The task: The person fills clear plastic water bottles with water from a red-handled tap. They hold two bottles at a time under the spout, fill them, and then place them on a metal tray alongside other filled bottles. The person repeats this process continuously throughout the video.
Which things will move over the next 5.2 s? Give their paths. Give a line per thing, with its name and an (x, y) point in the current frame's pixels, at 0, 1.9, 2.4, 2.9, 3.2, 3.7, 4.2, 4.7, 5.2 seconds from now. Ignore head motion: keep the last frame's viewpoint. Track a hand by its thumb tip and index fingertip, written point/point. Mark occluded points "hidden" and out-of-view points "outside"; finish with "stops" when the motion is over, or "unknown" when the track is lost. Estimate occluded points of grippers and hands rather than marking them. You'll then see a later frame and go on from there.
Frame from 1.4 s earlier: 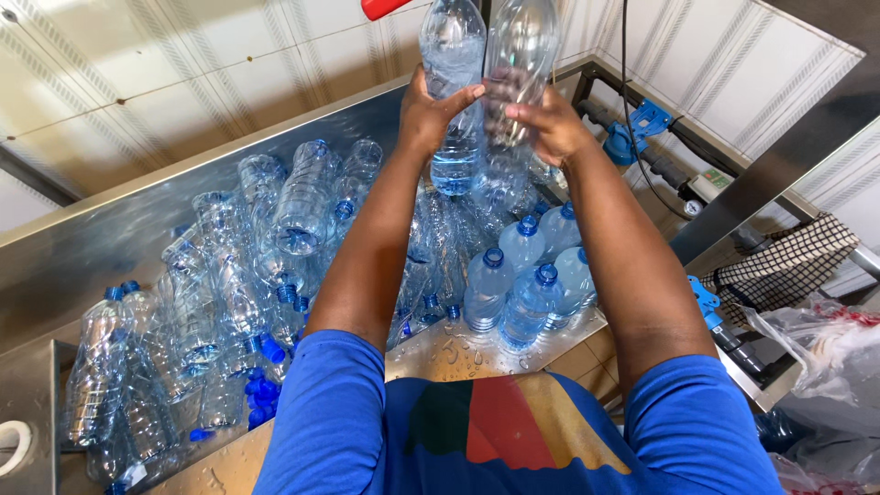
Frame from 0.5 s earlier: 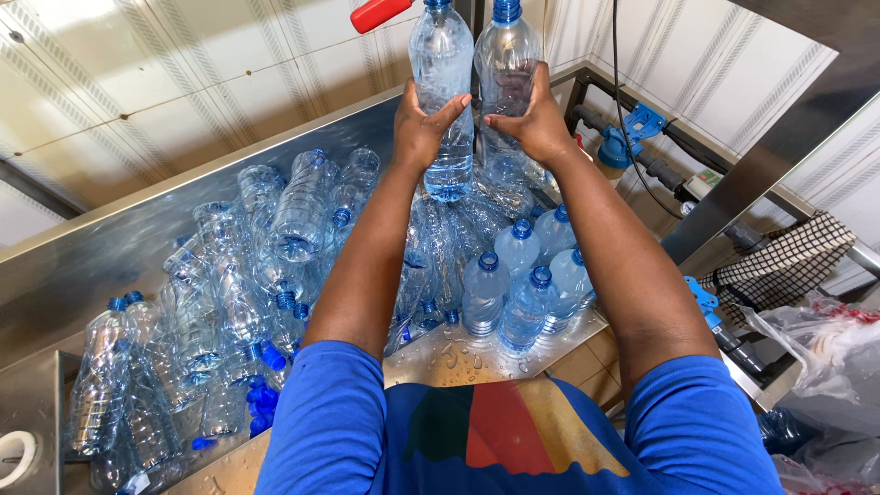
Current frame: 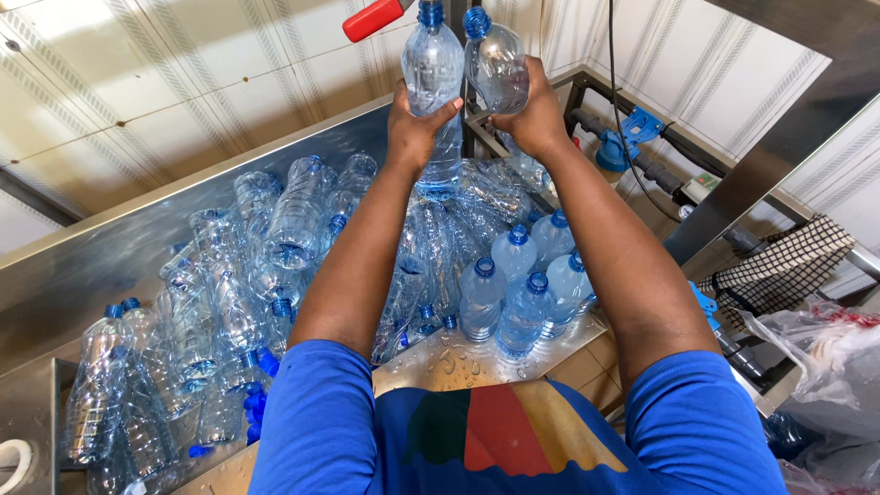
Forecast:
clear plastic bottle: (435, 99) (431, 318) (442, 316) (441, 323) stops
clear plastic bottle: (496, 69) hidden hidden (444, 140) (445, 119) (443, 114) (451, 111) (427, 104) (437, 106)
clear plastic bottle: hidden hidden hidden hidden (393, 292) (407, 286) (443, 69) (476, 80) (509, 79)
left hand: (473, 90)/(430, 63) (461, 335)/(425, 293) (472, 333)/(427, 288) (415, 329)/(383, 305) (408, 330)/(367, 295) (360, 302)/(383, 274) (471, 129)/(499, 123) (443, 86)/(395, 54) (474, 99)/(402, 73)

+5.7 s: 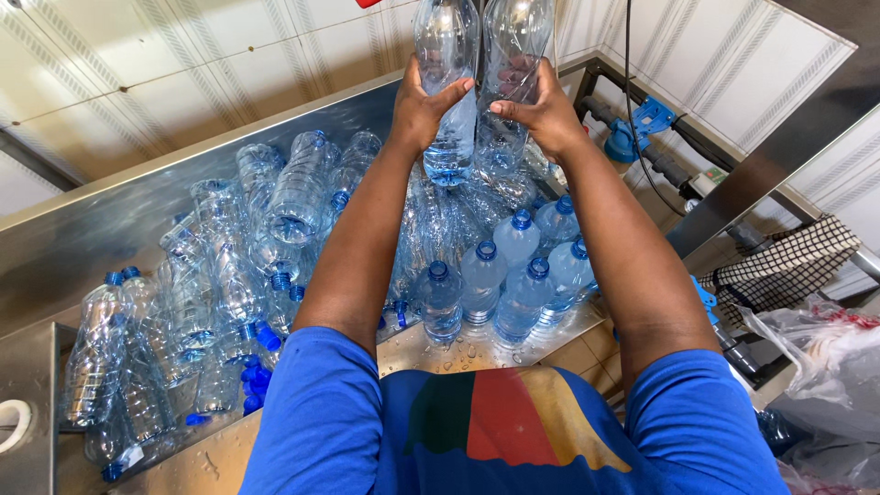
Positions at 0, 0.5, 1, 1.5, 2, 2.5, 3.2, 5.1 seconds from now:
clear plastic bottle: (447, 88) (446, 88) (446, 90) (444, 90) (444, 90) (445, 89) (447, 76) (396, 315)
clear plastic bottle: (512, 76) (511, 74) (508, 79) (507, 80) (506, 80) (507, 77) (508, 48) (446, 136)
left hand: (482, 74)/(413, 45) (481, 75)/(413, 45) (484, 74)/(415, 43) (484, 74)/(412, 42) (483, 73)/(412, 40) (483, 73)/(414, 41) (485, 65)/(442, 36) (428, 353)/(383, 295)
right hand: (482, 103)/(505, 60) (475, 110)/(514, 65) (469, 107)/(520, 58) (470, 107)/(511, 56) (468, 109)/(521, 45) (471, 111)/(500, 60) (489, 106)/(522, 41) (408, 99)/(444, 45)

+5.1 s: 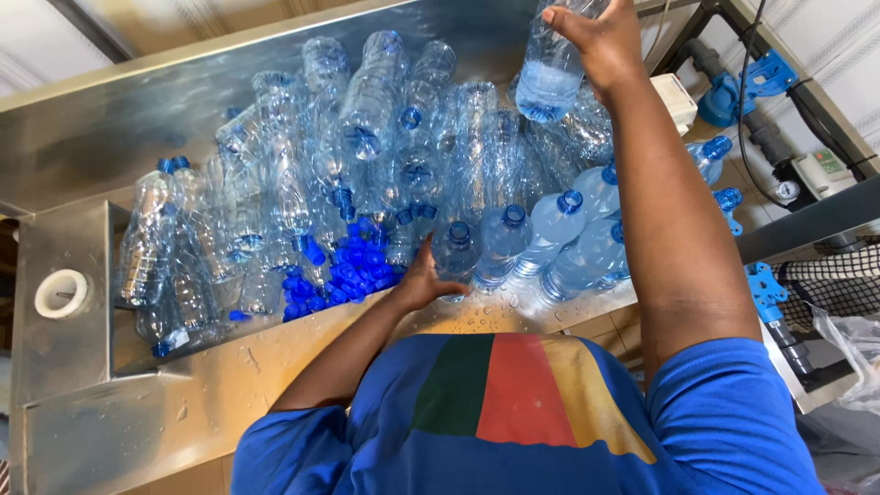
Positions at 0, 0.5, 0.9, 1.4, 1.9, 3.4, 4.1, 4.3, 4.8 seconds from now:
clear plastic bottle: (557, 55) (567, 36) outside outside outside outside stops
clear plastic bottle: (371, 96) (381, 97) (401, 77) outside outside (474, 22) (501, 13) (503, 11) outside
left hand: (477, 295)/(434, 227) (420, 151)/(357, 69) (384, 179)/(333, 137) (564, 106)/(540, 9) (594, 106)/outside (488, 132)/(450, 37) (499, 132)/(472, 26) (530, 117)/(481, 18) (528, 65)/(486, 18)
right hand: outside (528, 5)/outside (551, 7)/outside (655, 8)/outside outside outside stops

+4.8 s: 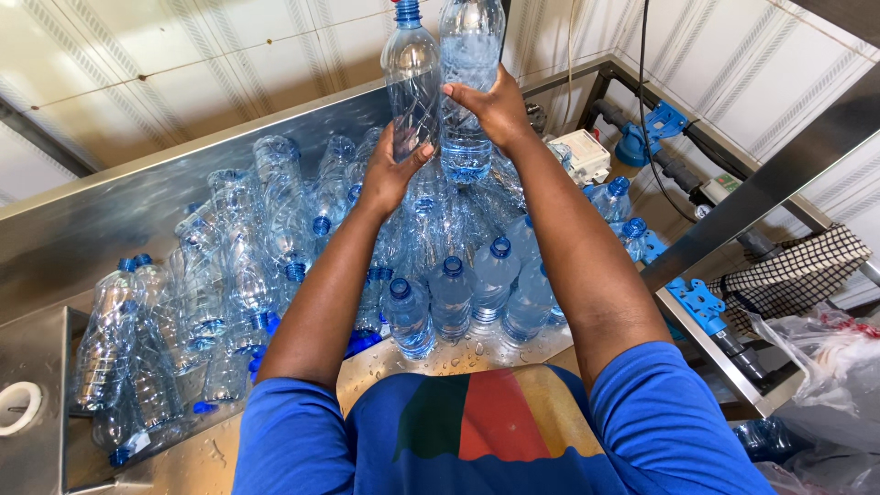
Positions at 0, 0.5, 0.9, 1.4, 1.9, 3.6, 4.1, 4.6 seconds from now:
clear plastic bottle: (469, 85) (467, 86) (467, 86) (469, 80) (473, 73) (503, 336) (501, 318) (488, 317)
left hand: (439, 139)/(405, 106) (449, 142)/(393, 88) (453, 143)/(379, 67) (444, 121)/(387, 68) (439, 125)/(384, 65) unknown
right hand: (427, 78)/(499, 48) (425, 80)/(467, 49) (426, 82)/(461, 50) (429, 83)/(450, 49) (435, 88)/(461, 46) (470, 339)/(506, 317) (467, 329)/(515, 302) (523, 367)/(540, 364)

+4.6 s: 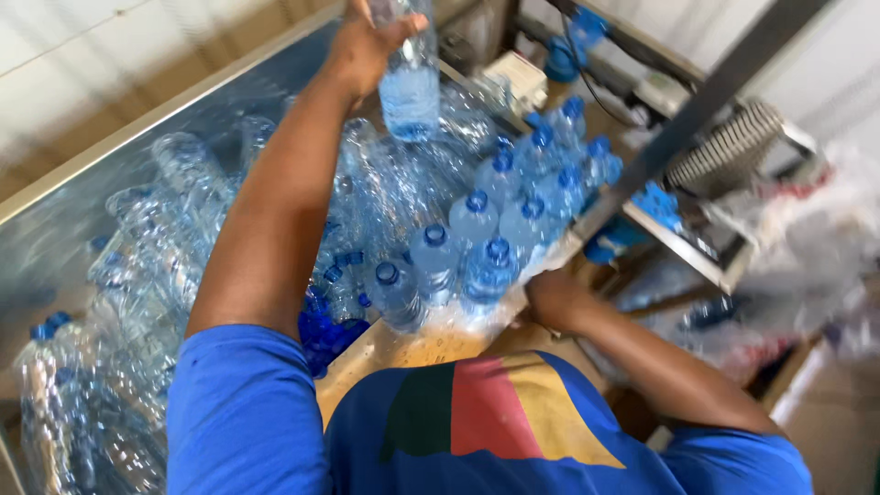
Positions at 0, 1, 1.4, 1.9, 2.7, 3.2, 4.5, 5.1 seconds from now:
clear plastic bottle: hidden (449, 86) (424, 33) outside outside outside outside outside
right hand: (518, 312)/(532, 304) (325, 150)/(291, 119) outside/(409, 2) (554, 25)/(494, 58) (406, 74)/outside (430, 26)/outside (437, 35)/outside (426, 43)/outside

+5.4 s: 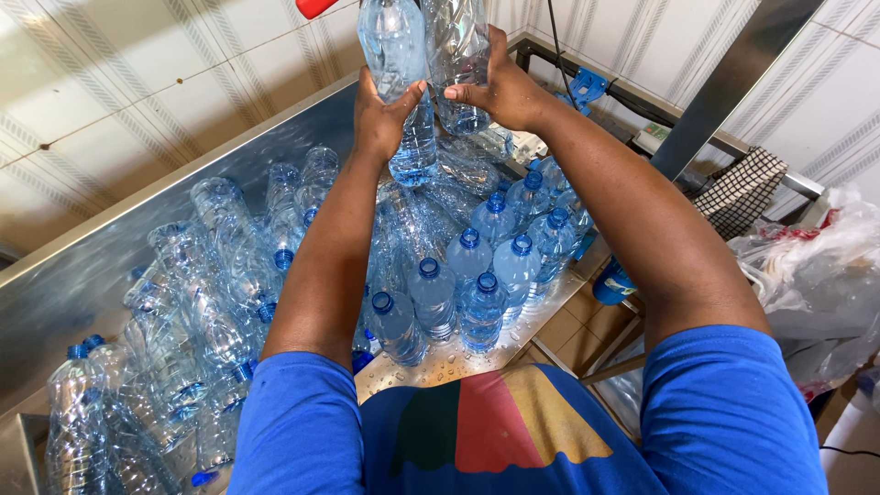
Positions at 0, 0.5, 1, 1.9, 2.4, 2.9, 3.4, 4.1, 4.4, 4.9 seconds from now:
clear plastic bottle: (400, 88) (399, 84) (387, 81) (328, 334) (437, 354) (451, 333) (449, 343) stops
clear plastic bottle: (458, 60) (453, 50) (448, 47) (403, 134) (411, 140) (419, 147) (412, 124) (406, 90) (403, 83) (394, 70)
clear plastic bottle: (232, 231) (232, 231) (232, 231) (232, 231) (232, 231) (232, 231) (232, 231) (223, 235) (286, 173) (439, 94)
left hand: (436, 68)/(381, 44) (434, 72)/(360, 54) (430, 80)/(377, 60) (368, 373)/(349, 319) (462, 380)/(436, 334) (481, 363)/(426, 318) (247, 325)/(266, 285) (259, 286)/(196, 232) (323, 212)/(226, 126) (432, 49)/(409, 8)
right hand: (428, 94)/(473, 8) (426, 107)/(470, 12) (447, 127)/(481, 44) (368, 138)/(412, 72) unknown

